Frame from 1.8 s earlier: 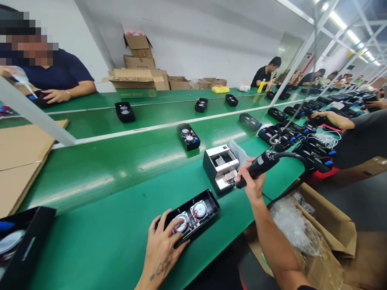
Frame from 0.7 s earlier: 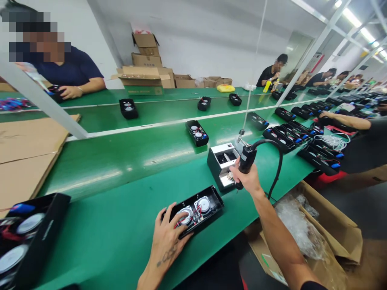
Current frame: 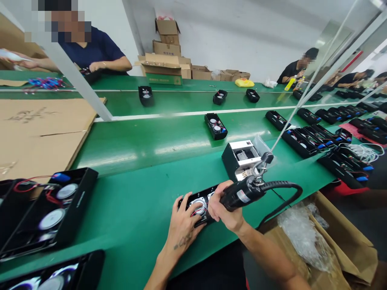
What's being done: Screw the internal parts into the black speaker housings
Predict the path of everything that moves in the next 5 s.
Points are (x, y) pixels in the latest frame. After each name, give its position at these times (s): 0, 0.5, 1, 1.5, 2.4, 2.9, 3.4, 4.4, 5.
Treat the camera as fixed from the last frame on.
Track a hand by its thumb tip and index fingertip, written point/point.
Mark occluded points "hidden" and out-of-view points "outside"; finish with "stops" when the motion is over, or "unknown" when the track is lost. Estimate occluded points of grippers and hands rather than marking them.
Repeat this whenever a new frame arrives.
black electric screwdriver: (241, 194) (288, 165) (298, 164) (264, 165) hidden hidden (286, 186) (263, 188) (246, 198)
left hand: (205, 220)/(204, 217) (201, 214)/(200, 218) (201, 214)/(197, 215) (201, 213)/(199, 215) (204, 218)/(206, 214) (199, 217)/(208, 213) (198, 218)/(200, 216) (216, 208)/(217, 205) (216, 209)/(217, 207)
right hand: (211, 203)/(218, 194) (264, 166)/(274, 165) (272, 159)/(276, 158) (250, 170)/(252, 164) unknown

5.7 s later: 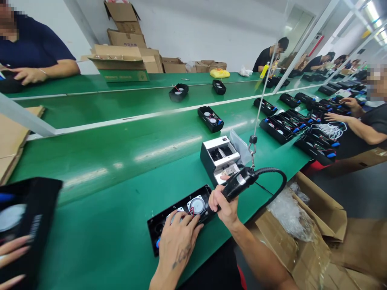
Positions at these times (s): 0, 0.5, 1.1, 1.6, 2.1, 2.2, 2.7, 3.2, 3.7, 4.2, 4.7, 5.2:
black electric screwdriver: (237, 184) (237, 184) (238, 196) (240, 200) (242, 204) (249, 200) (272, 202) (280, 213) (264, 208) (255, 190) (244, 187) (269, 188)
left hand: (198, 220)/(200, 216) (198, 220)/(200, 216) (198, 220)/(200, 216) (198, 221)/(200, 217) (198, 221)/(200, 216) (198, 217)/(200, 215) (197, 216)/(202, 221) (197, 215)/(200, 219) (199, 227)/(202, 221) (194, 230)/(199, 224) (203, 227)/(203, 216) (185, 215)/(193, 213)
right hand: (217, 191)/(218, 180) (216, 190)/(221, 178) (212, 201)/(216, 189) unknown

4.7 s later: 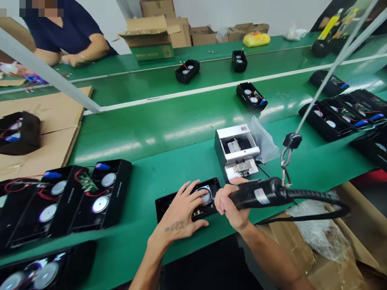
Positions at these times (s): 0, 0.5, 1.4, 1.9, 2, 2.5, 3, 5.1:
black electric screwdriver: (254, 195) (301, 220) (277, 191) (307, 217) (343, 251) (310, 269) (287, 275) (253, 170)
black speaker housing: (189, 203) (190, 204) (190, 196) (187, 207) (187, 207) (187, 207) (187, 207) (162, 175)
left hand: (204, 217)/(206, 206) (188, 202)/(196, 202) (202, 200)/(205, 204) (198, 209)/(199, 209) (208, 223)/(208, 218) (212, 233)/(214, 230) (210, 233)/(200, 207) (166, 161)/(168, 162)
right hand: (225, 197)/(230, 184) (258, 204)/(268, 188) (251, 185)/(254, 175) (269, 195)/(271, 182) (286, 208)/(286, 198) (274, 217)/(277, 205) (255, 221)/(262, 212) (252, 184)/(267, 176)

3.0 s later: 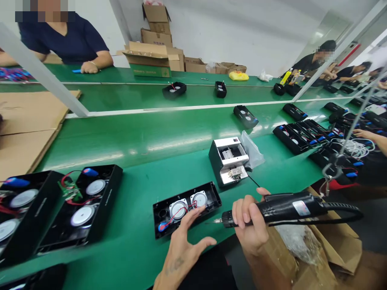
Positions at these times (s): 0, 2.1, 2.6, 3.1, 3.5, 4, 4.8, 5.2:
black electric screwdriver: (278, 211) (246, 170) stops
black speaker housing: (187, 209) (171, 173) (156, 119) stops
black speaker housing: (85, 205) (85, 205) (85, 205) (125, 212) (164, 221) (180, 209) (183, 208) (183, 208)
green circuit board: (70, 190) (70, 190) (70, 190) (70, 190) (70, 190) (185, 226) hidden hidden
left hand: (210, 233)/(198, 210) (163, 168)/(163, 169) (144, 165)/(140, 157) (155, 216)/(160, 207) (125, 216)/(125, 203) (150, 224)/(153, 214) (167, 227)/(179, 217) (174, 227)/(182, 219)
right hand: (253, 202)/(257, 195) (243, 188)/(254, 181) unknown

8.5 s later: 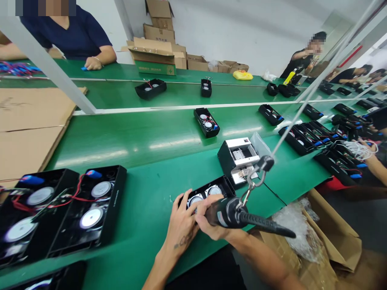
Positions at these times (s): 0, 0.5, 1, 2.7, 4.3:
black electric screwdriver: (225, 213) hidden hidden (246, 211) (259, 170)
black speaker housing: (206, 201) (209, 201) (215, 201) (205, 202) (179, 121)
black speaker housing: (97, 207) (97, 207) (97, 207) (97, 207) (126, 213)
left hand: (198, 213)/(206, 206) (194, 216)/(196, 216) (213, 214)/(209, 206) (207, 209)/(207, 208) (160, 216)/(164, 200)

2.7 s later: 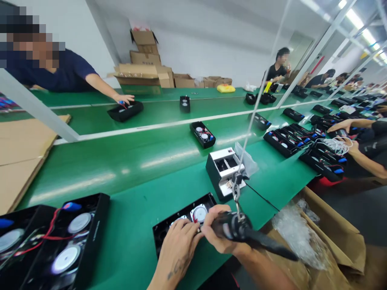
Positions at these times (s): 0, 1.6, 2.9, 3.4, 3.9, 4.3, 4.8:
black electric screwdriver: (230, 227) (243, 181) stops
black speaker housing: (186, 224) (146, 152) stops
black speaker housing: (73, 242) (107, 248) (184, 230) (181, 231) (186, 228) (187, 229) (185, 221)
green circuit board: (27, 242) (27, 242) (182, 251) (166, 240) hidden hidden hidden
left hand: (197, 229)/(198, 227) (148, 244)/(152, 225) (167, 249)/(172, 241) (163, 247)/(168, 239) (180, 253)/(180, 242) (177, 254)/(184, 241) (179, 236)/(171, 236)
right hand: (206, 226)/(213, 215) (181, 256)/(187, 227) (203, 240)/(203, 237) (183, 232)/(172, 234) (187, 247)/(187, 247) (195, 252)/(187, 254) (182, 236)/(172, 226)

